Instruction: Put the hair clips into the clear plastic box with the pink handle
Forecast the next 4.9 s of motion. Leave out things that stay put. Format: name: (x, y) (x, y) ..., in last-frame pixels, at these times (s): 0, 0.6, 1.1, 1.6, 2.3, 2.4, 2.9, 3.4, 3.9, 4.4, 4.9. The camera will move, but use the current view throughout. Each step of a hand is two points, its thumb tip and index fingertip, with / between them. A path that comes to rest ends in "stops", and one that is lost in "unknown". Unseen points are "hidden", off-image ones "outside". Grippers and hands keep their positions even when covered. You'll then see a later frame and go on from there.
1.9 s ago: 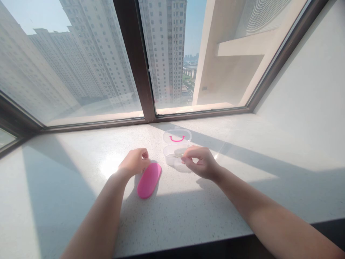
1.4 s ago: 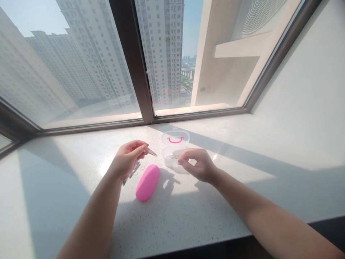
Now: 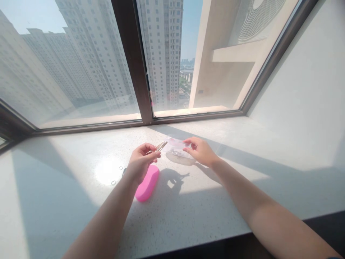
clear plastic box with pink handle: (178, 149) (170, 148) stops
gold hair clip: (161, 148) (158, 146) (162, 149) (167, 149) (168, 151) (167, 150) (163, 148) stops
gold hair clip: (160, 145) (156, 143) (158, 144) (165, 147) (184, 152) (185, 151) (183, 147) (179, 148) (178, 149) (178, 149) (181, 145)
left hand: (161, 153)/(155, 152) (157, 151)/(151, 150) (161, 154)/(155, 150) (166, 155)/(159, 152) (167, 154)/(162, 153) (165, 154)/(159, 151) (164, 154)/(165, 150) (168, 156)/(167, 153) (169, 157)/(168, 155) (169, 157)/(169, 155) (168, 155)/(168, 158)
right hand: (184, 149)/(183, 143) (184, 155)/(183, 159) (183, 154)/(181, 153) (181, 153)/(179, 145) (184, 142)/(182, 149) (184, 142)/(183, 149) (179, 152)/(176, 150) (177, 155)/(173, 150) (176, 157)/(172, 153) (176, 157)/(173, 155) (178, 154)/(176, 150)

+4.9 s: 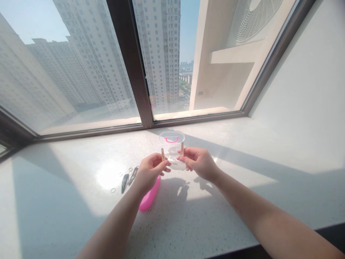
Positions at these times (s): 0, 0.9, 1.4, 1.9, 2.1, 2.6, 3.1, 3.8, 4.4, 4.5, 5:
gold hair clip: (182, 150) (181, 156) (183, 155) (180, 155) (179, 155) stops
right hand: (180, 159)/(177, 155) (177, 166)/(186, 164) (177, 168)/(185, 164) (177, 165)/(182, 163) (177, 164)/(178, 161) (178, 161)/(174, 161) (178, 161)/(173, 159) (178, 161)/(174, 159) (177, 163)/(175, 159) stops

